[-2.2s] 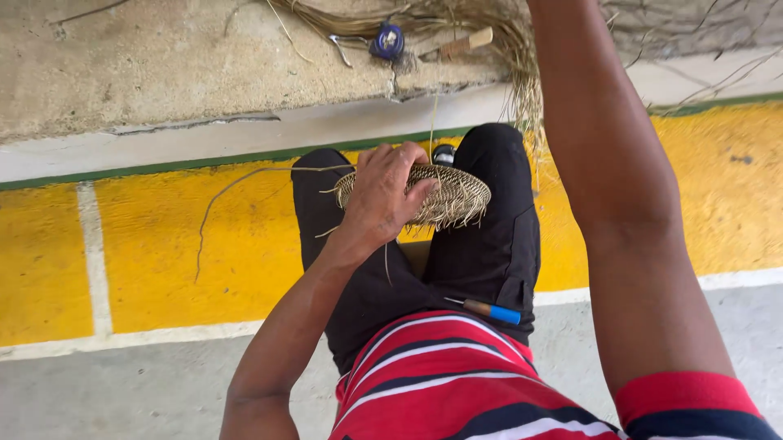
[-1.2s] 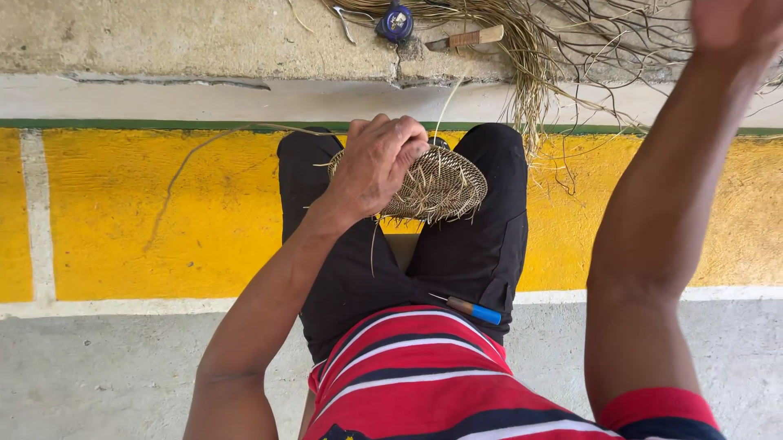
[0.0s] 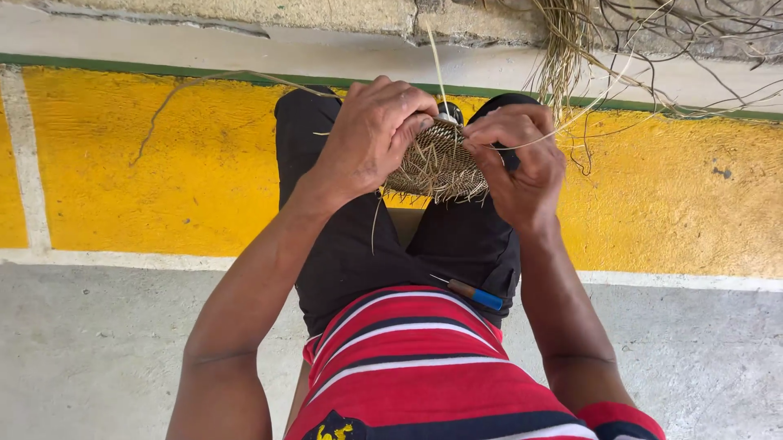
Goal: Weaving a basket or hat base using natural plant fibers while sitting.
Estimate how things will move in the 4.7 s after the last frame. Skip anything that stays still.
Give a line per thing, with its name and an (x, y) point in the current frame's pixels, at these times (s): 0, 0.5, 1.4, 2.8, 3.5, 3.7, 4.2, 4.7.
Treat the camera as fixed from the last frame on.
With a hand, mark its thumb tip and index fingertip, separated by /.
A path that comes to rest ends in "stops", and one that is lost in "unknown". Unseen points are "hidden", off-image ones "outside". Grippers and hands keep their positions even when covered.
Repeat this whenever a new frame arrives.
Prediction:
oval woven fiber basket base: (418, 156) (411, 158) (430, 149) (430, 172) stops
blue-handled awl: (472, 293) (472, 293) (472, 293) (480, 205) (491, 205) (489, 199) (489, 211) (481, 213)
thin pale weaving fiber strand: (575, 116) (567, 114) hidden (451, 109) (469, 113) (467, 111) (465, 116) (463, 119)
left hand: (431, 123)/(431, 113) (429, 123)/(428, 115) (435, 106)/(429, 108) (460, 175)/(453, 146) (458, 184)/(442, 149) (455, 178)/(455, 146) (452, 185)/(448, 159) (458, 187)/(445, 162)
right hand: (468, 148)/(479, 142) (457, 138)/(463, 138) (485, 268)/(492, 246) (473, 211)/(474, 176) (486, 209)/(483, 181) (478, 208)/(481, 172) (474, 215)/(479, 182) (473, 220)/(473, 180)

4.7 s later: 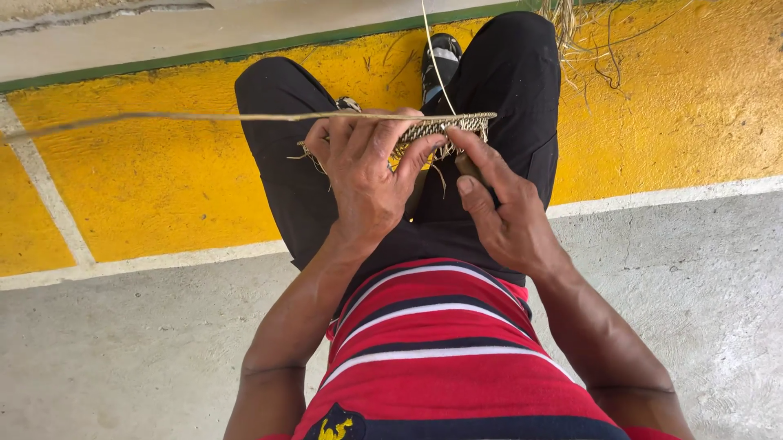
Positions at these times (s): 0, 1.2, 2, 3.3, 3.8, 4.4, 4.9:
blue-handled awl: (470, 169) (468, 169) (466, 171) (464, 164) (454, 164) (446, 166) (445, 161)
thin pale weaving fiber strand: (432, 55) (430, 53) (431, 55) (445, 53) (442, 54) (444, 53) (448, 49)
left hand: (440, 142)/(419, 115) (436, 137)/(415, 116) (437, 139)/(415, 119) (437, 136)/(412, 111) (431, 137)/(409, 113) (425, 138)/(405, 114) (424, 138)/(400, 114)
right hand: (461, 178)/(456, 130) (452, 176)/(452, 136) (451, 179)/(452, 135) (454, 174)/(450, 125) (450, 175)/(444, 126) (445, 174)/(435, 125) (442, 175)/(432, 128)

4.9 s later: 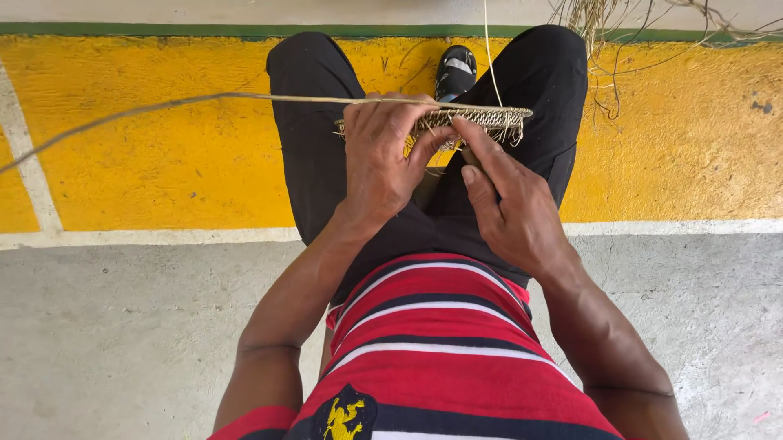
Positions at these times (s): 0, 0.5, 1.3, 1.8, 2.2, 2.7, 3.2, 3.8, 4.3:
oval woven fiber basket base: (434, 125) (435, 128) (444, 131) (444, 132) (439, 131) (437, 132) (440, 128) (448, 123) (451, 124)
blue-handled awl: (472, 159) (484, 163) (491, 175) (488, 176) (486, 175) (481, 177) (479, 176) (478, 159) (480, 173)
thin pale weaving fiber strand: (488, 53) (495, 52) (523, 61) (524, 61) (518, 59) (517, 57) (518, 55) (522, 52) (526, 49)
left hand: (449, 136)/(432, 108) (458, 143)/(437, 107) (460, 148)/(452, 122) (464, 149)/(448, 124) (464, 148)/(443, 127) (462, 152)/(444, 132) (460, 147)/(442, 118) stops
right hand: (465, 173)/(462, 126) (468, 164)/(468, 125) (477, 180)/(482, 137) (474, 184)/(476, 139) (477, 188)/(475, 139) (471, 189)/(470, 144) (470, 184)/(469, 134) (471, 169)/(471, 127) (469, 184)/(471, 142)

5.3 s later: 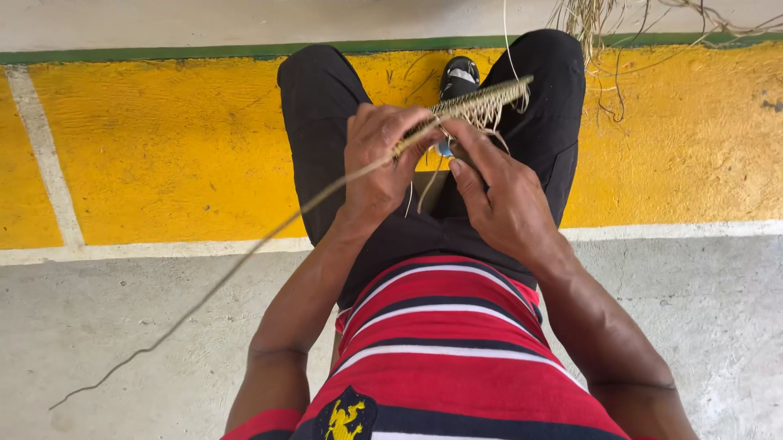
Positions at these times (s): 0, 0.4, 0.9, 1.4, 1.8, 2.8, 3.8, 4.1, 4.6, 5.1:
oval woven fiber basket base: (447, 116) (450, 112) (449, 109) (427, 80) (444, 94) (416, 121) (419, 118) stops
blue-handled awl: (462, 156) (459, 157) (457, 160) (498, 163) (583, 115) (531, 82) stops
thin pale weaving fiber strand: (507, 42) (509, 40) (509, 38) outside outside (419, 16) (421, 13) (425, 8) (428, 9) (423, 13)
left hand: (440, 140)/(427, 114) (440, 143)/(424, 122) (437, 138)/(421, 119) (385, 98)/(361, 83) (358, 92)/(348, 76) (337, 59)/(328, 53) (383, 51)/(384, 50) (383, 35)/(389, 33) (387, 59)/(391, 61) (394, 66)/(394, 71)
right hand: (452, 167)/(450, 126) (451, 168)/(449, 130) (449, 168)/(444, 124) (483, 173)/(492, 128) (559, 119)/(587, 86) (503, 87)/(527, 60) (506, 87)/(530, 64) (508, 78)/(532, 61) (508, 78)/(535, 56) (505, 80)/(530, 61)

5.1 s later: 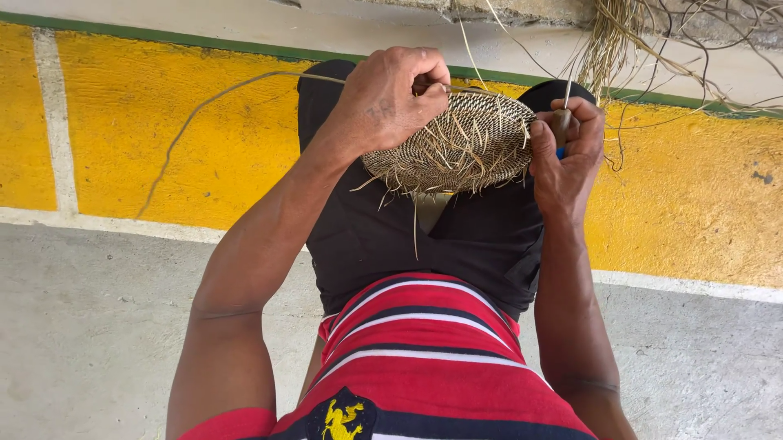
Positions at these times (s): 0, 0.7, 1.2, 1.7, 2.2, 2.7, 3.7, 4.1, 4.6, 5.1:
oval woven fiber basket base: (448, 141) (445, 139) (459, 145) (466, 138) (473, 137) (475, 126) (450, 188) (449, 187) (445, 182) (441, 164)
blue-handled awl: (562, 125) (555, 123) (570, 141) (481, 184) (480, 193) (493, 189) (477, 281) stops
thin pale weaving fiber strand: (469, 51) (462, 51) (469, 55) (456, 62) (451, 63) (478, 55) (478, 105) (478, 121) (480, 104) hidden
left hand: (438, 93)/(437, 98) (427, 88)/(441, 85) (451, 132)/(441, 101) (461, 152)/(448, 129) (470, 161)/(455, 141) (472, 138)/(456, 114) (449, 219)/(438, 185) (455, 225)/(455, 208) (460, 195)/(479, 180) (473, 168)/(480, 158)
right hand: (536, 121)/(561, 108) (532, 119)/(555, 107) (554, 152)/(578, 113) (473, 187)/(481, 154) (473, 193)/(480, 162) (491, 202)/(493, 158) (488, 211)/(495, 192) (480, 225)/(490, 213) (500, 166)/(488, 167) (532, 131)/(529, 130)

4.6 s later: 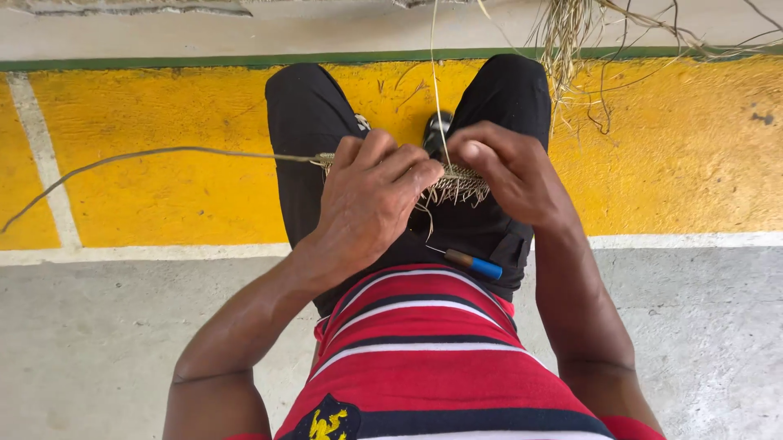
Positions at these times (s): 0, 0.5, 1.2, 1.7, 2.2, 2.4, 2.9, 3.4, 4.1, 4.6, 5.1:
oval woven fiber basket base: (406, 177) (402, 157) (396, 144) (396, 143) (396, 141) (395, 143) (397, 142) (400, 143) (395, 160) (397, 149) (399, 150)
thin pale weaving fiber strand: (436, 88) hidden hidden (451, 1) outside (388, 13) (429, 40) (460, 34) (455, 226) (492, 233) (471, 26)
left hand: (424, 189)/(440, 171) (436, 158)/(441, 147) (431, 93)/(432, 90) (437, 90)/(437, 83) (437, 73)/(429, 94) (433, 78)/(431, 85) (429, 99)/(429, 93) (423, 110)/(442, 90) (425, 143)/(450, 130) (433, 135)/(457, 117) (425, 130)/(450, 121)
right hand: (466, 151)/(455, 153) (490, 112)/(486, 111) outside (563, 58)/(578, 16) (618, 113)/(609, 120) outside (492, 129)/(504, 124) (475, 117)/(482, 120) (462, 110)/(463, 107) (461, 104)/(454, 100) outside

